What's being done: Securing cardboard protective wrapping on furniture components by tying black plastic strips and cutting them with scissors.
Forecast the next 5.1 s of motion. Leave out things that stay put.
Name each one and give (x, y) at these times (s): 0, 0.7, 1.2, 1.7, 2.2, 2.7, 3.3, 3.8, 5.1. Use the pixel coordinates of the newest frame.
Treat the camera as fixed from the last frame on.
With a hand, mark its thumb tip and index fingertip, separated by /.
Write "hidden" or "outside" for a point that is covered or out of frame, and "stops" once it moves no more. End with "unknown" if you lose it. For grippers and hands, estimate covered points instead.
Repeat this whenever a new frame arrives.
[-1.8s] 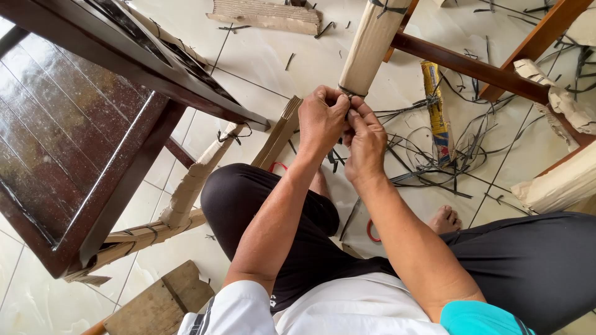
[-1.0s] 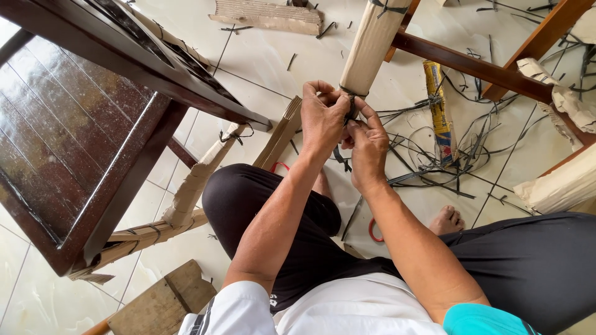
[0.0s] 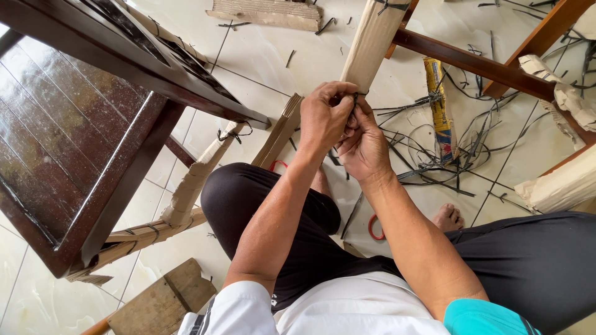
black plastic strip: (353, 110) (354, 111) (352, 105) (346, 116) (347, 115) (347, 119) (350, 114) (351, 112) (343, 101)
left hand: (350, 98)/(357, 87) (347, 100)/(349, 98) (348, 96)/(351, 93) (343, 99)/(347, 99) (340, 101)/(339, 106) (344, 99)/(344, 100) (349, 95)/(342, 95) (340, 92)/(341, 92) (342, 109)/(337, 96)
right hand: (359, 107)/(358, 102) (362, 104)/(358, 99) (358, 102)/(358, 98) (356, 104)/(356, 99) (357, 105)/(356, 98) (356, 104)/(353, 98) (356, 104)/(354, 104) (363, 109)/(359, 112) (381, 205)/(395, 201)

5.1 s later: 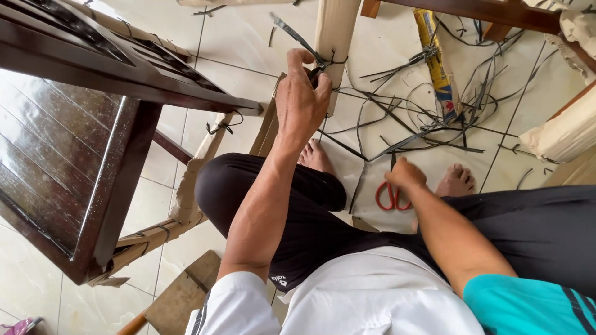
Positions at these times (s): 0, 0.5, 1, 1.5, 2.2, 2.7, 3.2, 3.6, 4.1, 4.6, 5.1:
red-handled scissors: (393, 189) (393, 189) (393, 189) (393, 189) (397, 174) (410, 184) (394, 123) (372, 110) (372, 117) (399, 179) (407, 182)
black plastic strip: (318, 69) (318, 70) (322, 68) (319, 77) (319, 75) (316, 75) (314, 81) (315, 79) (311, 80) (310, 58) (448, 99)
left hand: (318, 77)/(310, 64) (326, 73)/(316, 65) (323, 71)/(320, 75) (327, 82)/(321, 71) (329, 77)/(326, 74) (321, 77)/(324, 73) (322, 81)/(323, 78) (319, 80)/(324, 78) (315, 85)/(316, 84) (309, 55)/(310, 59) (444, 100)/(441, 97)
right hand: (385, 174)/(400, 167) (342, 58)/(329, 38) (360, 56)/(343, 55) (381, 140)/(385, 146) (394, 180)/(404, 171) (412, 197)/(399, 181) (386, 138)/(380, 113) (364, 122)/(360, 100) (365, 130)/(361, 112) (400, 178)/(405, 175) (413, 175)/(404, 156)

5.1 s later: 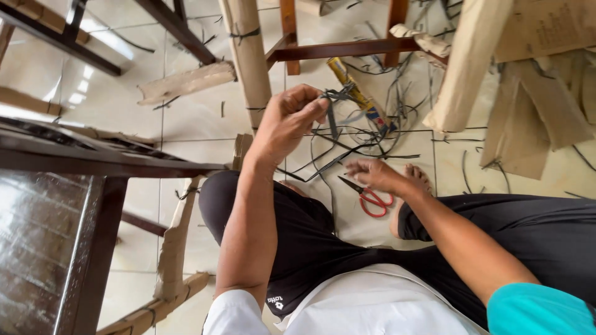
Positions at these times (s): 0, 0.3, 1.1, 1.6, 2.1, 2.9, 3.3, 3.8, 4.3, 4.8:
black plastic strip: (331, 100) (444, 126) (452, 96) (464, 86) (469, 86) (455, 86) (455, 91) stops
left hand: (326, 102)/(327, 101) (433, 134)/(433, 130) (460, 74)/(453, 85) (468, 93)/(459, 100) (464, 89)/(463, 86) (446, 90)/(448, 91) stops
right hand: (357, 178)/(346, 166) (500, 95)/(468, 91) (444, 126)/(450, 151) (468, 86)/(465, 82) (475, 89)/(474, 90) (460, 92)/(458, 90) (460, 96)/(456, 92) (462, 90)/(459, 86) (461, 96)/(458, 95) (457, 98)/(454, 94)

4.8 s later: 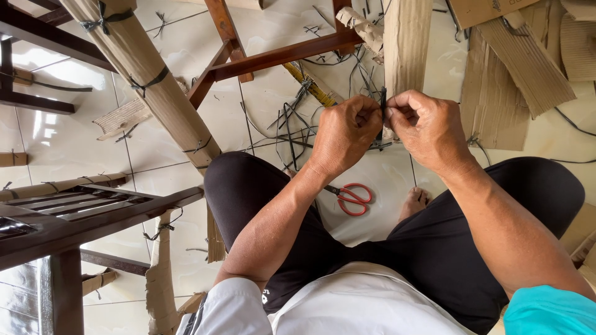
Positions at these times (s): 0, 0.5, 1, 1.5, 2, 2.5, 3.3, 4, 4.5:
black plastic strip: (384, 108) (381, 106) (379, 106) (376, 102) (383, 103) (393, 114) (406, 98) (408, 147) (403, 148)
left hand: (376, 112)/(378, 111) (372, 113)/(374, 113) (375, 114)/(371, 118) (359, 103)/(363, 101) (323, 81)/(318, 77) (287, 70)/(277, 66) (357, 89)/(354, 87) (381, 97)/(393, 102) (379, 89)/(386, 93)
right hand: (393, 111)/(389, 108) (390, 110)/(386, 108) (387, 112)/(384, 111) (392, 106)/(389, 99) (478, 68)/(476, 61) (485, 97)/(478, 96) (504, 109)/(486, 108) (423, 107)/(407, 114) (424, 105)/(405, 113)

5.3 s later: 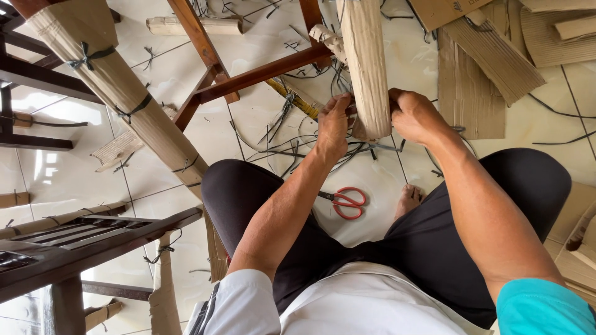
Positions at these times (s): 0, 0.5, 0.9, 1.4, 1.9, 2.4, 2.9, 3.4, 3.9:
black plastic strip: (382, 146) (393, 112) (392, 110) (392, 111) (357, 130) (380, 141) (369, 147) (366, 153) (370, 131)
left hand: (347, 95)/(352, 99) (325, 101)/(331, 104) (351, 93)/(372, 92) (341, 98)/(354, 107) (338, 111)/(349, 124) (360, 129)/(371, 139) (369, 121)/(378, 126) (370, 123)/(379, 133) (376, 127)/(384, 140)
right hand: (392, 105)/(381, 109) (392, 127)/(386, 112) (395, 125)/(376, 110) (360, 125)/(385, 98) (359, 132)/(388, 114) (389, 120)/(380, 136) (374, 152)/(379, 168) (395, 130)/(378, 113) (382, 124)/(363, 122)

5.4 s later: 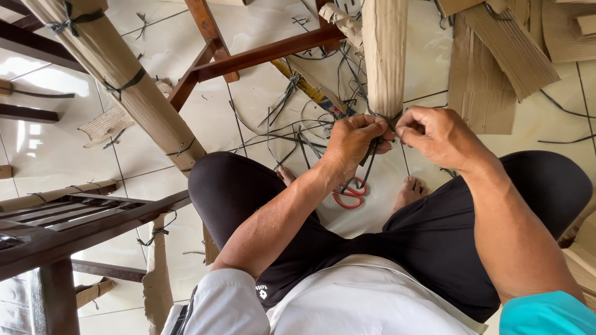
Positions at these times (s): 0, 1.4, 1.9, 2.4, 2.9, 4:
black plastic strip: (384, 128) (381, 113) (379, 117) (379, 114) (384, 113) (377, 113)
left hand: (385, 124)/(387, 125) (380, 119)/(365, 100) (382, 119)/(367, 100) (385, 118)/(374, 101) (379, 118)/(368, 99) (373, 114)/(350, 100)
right hand: (402, 133)/(399, 135) (391, 113)/(380, 101) (394, 113)/(397, 117) (399, 109)/(403, 117) (401, 116)/(406, 116) (401, 119)/(384, 112)

